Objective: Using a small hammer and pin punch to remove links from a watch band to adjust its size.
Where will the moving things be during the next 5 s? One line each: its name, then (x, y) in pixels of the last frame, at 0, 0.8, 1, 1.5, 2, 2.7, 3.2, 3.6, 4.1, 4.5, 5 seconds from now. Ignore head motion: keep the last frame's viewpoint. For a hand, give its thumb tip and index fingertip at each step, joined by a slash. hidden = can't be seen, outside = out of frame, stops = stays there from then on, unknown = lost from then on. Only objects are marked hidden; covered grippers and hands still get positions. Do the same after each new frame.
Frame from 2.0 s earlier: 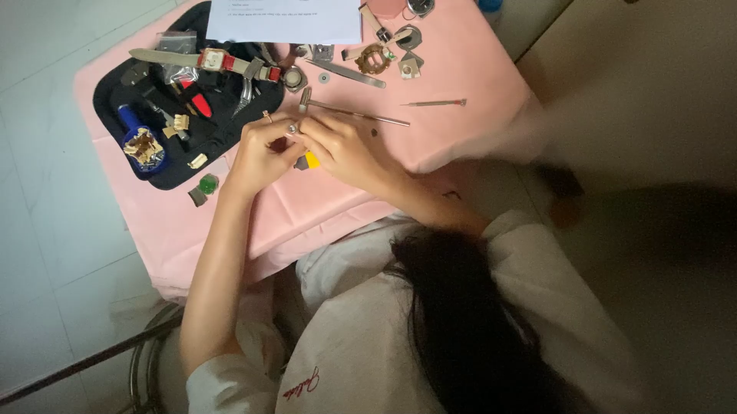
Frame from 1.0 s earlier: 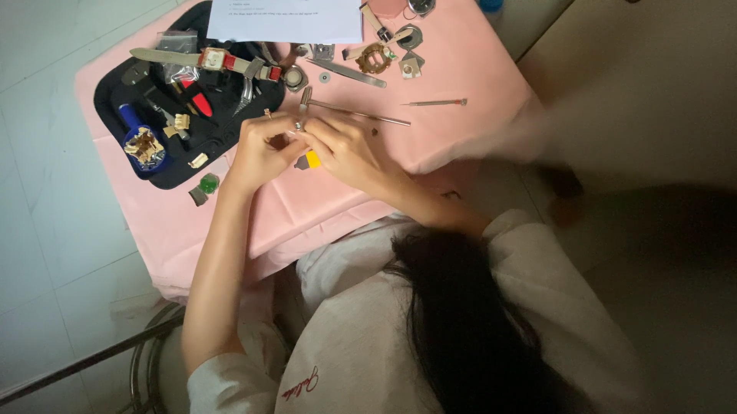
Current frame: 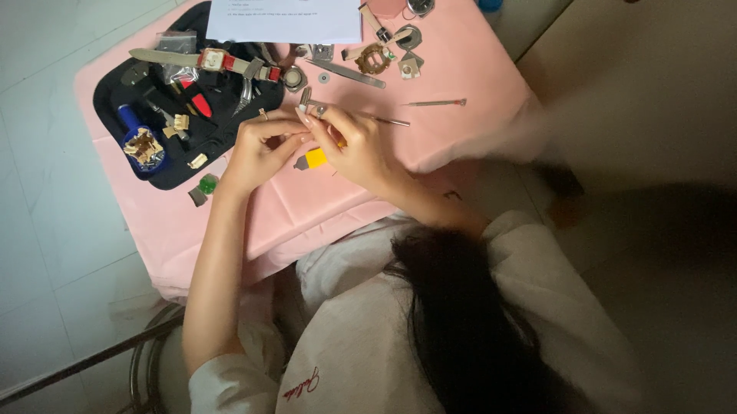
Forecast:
right hand: (306, 118)/(310, 116) (320, 118)/(319, 114) stops

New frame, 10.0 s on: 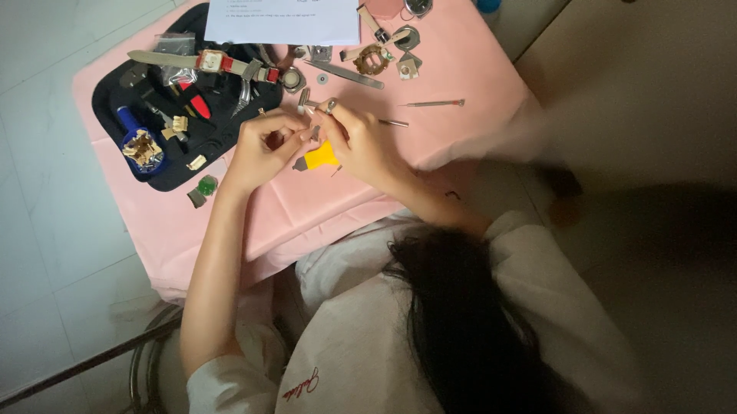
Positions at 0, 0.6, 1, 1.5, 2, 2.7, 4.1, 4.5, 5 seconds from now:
metal pin punch: (327, 112) (325, 113) (326, 113) (328, 113) (328, 114) (317, 112) (313, 116) (313, 123) (314, 123)
right hand: (321, 116)/(317, 117) (318, 121)/(315, 117) (318, 118)/(315, 115) (318, 115)/(314, 112) (322, 117)/(316, 115) (313, 123)/(313, 124) (312, 119)/(301, 97) (309, 124)/(297, 108) (313, 123)/(300, 105)

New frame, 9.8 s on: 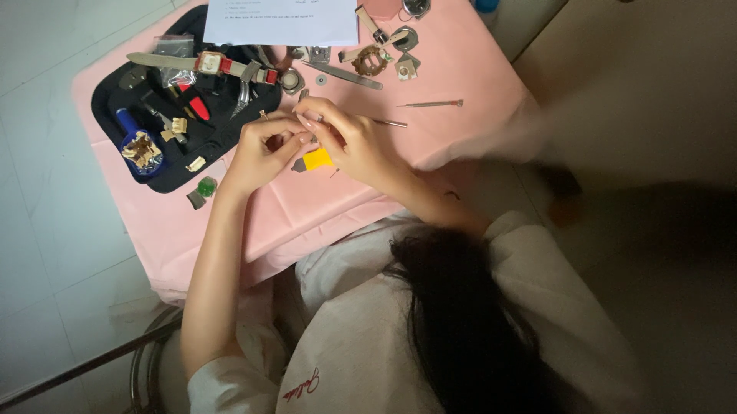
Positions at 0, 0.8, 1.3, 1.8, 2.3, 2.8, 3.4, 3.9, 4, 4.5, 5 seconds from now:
right hand: (311, 124)/(298, 106) (311, 125)/(296, 106) (308, 125)/(294, 106) (307, 125)/(293, 106) (308, 124)/(294, 105) (303, 127)/(289, 105) (302, 123)/(283, 99) (305, 125)/(290, 100) (302, 126)/(290, 103) (309, 122)/(296, 104) (310, 122)/(298, 102)

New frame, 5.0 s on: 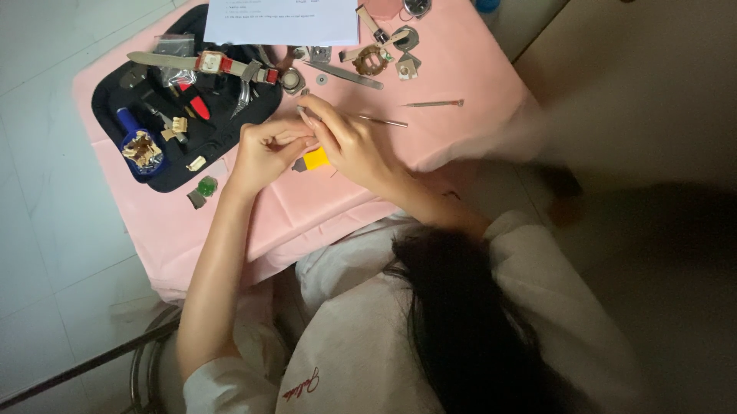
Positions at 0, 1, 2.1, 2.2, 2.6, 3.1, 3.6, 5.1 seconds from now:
small metal hammer: (351, 114) (351, 114) (351, 114) (351, 114) (351, 103) (359, 87) (355, 109) (386, 123)
thin precision screwdriver: (433, 103) (433, 103) (419, 98) stops
right hand: (311, 121)/(299, 102) (305, 124)/(294, 102) (425, 92)/(428, 92) (405, 96)/(411, 91) (389, 99)/(390, 92) (413, 103)/(405, 123) (407, 118)/(404, 140) (313, 142)/(313, 103)

